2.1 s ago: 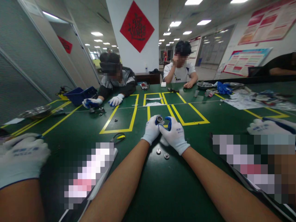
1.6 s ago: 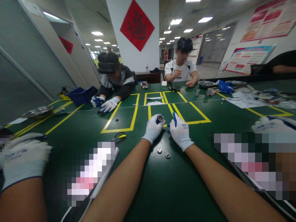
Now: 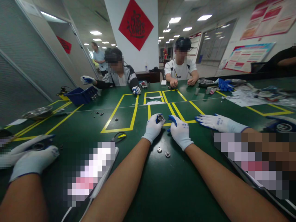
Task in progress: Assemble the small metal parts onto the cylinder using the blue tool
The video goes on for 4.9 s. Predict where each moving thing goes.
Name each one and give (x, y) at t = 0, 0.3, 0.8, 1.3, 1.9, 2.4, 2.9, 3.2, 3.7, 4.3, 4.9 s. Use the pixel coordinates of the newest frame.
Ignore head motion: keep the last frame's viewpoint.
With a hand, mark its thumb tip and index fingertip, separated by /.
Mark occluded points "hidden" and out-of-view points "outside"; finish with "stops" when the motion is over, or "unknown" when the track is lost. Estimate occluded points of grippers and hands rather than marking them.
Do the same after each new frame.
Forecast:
metal cylinder gear motor: (160, 118) (160, 118) (160, 118) (160, 119) (166, 120) (176, 118) (173, 117) stops
left hand: (164, 120)/(162, 115) (164, 120)/(162, 115) (164, 120)/(162, 115) (165, 121)/(163, 116) (165, 123)/(167, 117) (162, 114)/(157, 106) (128, 118)/(123, 115) (127, 120)/(124, 117) (153, 129)/(150, 125) (134, 115)/(134, 112) (142, 114)/(137, 115)
right hand: (173, 123)/(170, 116) (174, 121)/(172, 113) (165, 129)/(172, 120) (165, 129)/(171, 121) (165, 123)/(167, 118) (174, 117)/(177, 116) (172, 117)/(174, 117) stops

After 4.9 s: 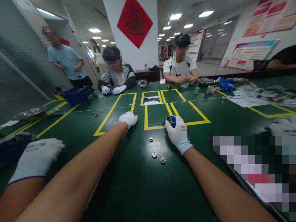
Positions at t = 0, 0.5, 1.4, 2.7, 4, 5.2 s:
metal cylinder gear motor: (169, 120) (169, 120) (169, 120) (150, 117) (159, 122) (159, 123)
left hand: (138, 115)/(134, 117) (162, 114)/(164, 110) (150, 140)/(152, 138) (153, 117)/(151, 114) (160, 125)/(162, 119) (160, 125)/(162, 120)
right hand: (167, 120)/(170, 119) (167, 121)/(169, 119) (166, 121)/(169, 120) (158, 132)/(158, 126) (162, 125)/(159, 123) (162, 126)/(159, 123)

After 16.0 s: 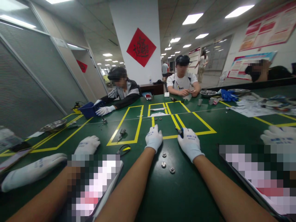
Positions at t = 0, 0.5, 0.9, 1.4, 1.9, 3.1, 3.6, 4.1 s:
metal cylinder gear motor: (180, 132) (190, 129) stops
metal cylinder gear motor: (122, 133) (136, 132) (148, 132) (165, 131) (157, 128) (169, 133) stops
small round metal gear disc: (164, 155) (164, 155) (164, 155) (164, 155) (164, 154) (173, 132) hidden hidden
left hand: (161, 130)/(157, 125) (131, 130)/(126, 128) unknown
right hand: (180, 134)/(182, 131) (189, 134)/(191, 130) (187, 133)/(191, 127) (171, 134)/(172, 127) (164, 154)/(165, 155) (175, 134)/(173, 130) (173, 135)/(169, 134) (171, 138)/(168, 134)

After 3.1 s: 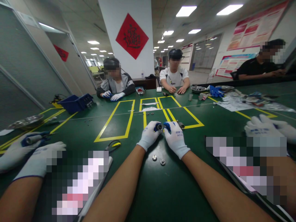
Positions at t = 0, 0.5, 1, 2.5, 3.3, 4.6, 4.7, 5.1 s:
right hand: (166, 128)/(164, 124) (163, 129)/(160, 128) (161, 132)/(158, 128) (160, 133)/(157, 125) (160, 132)/(158, 126) (163, 128)/(162, 125) stops

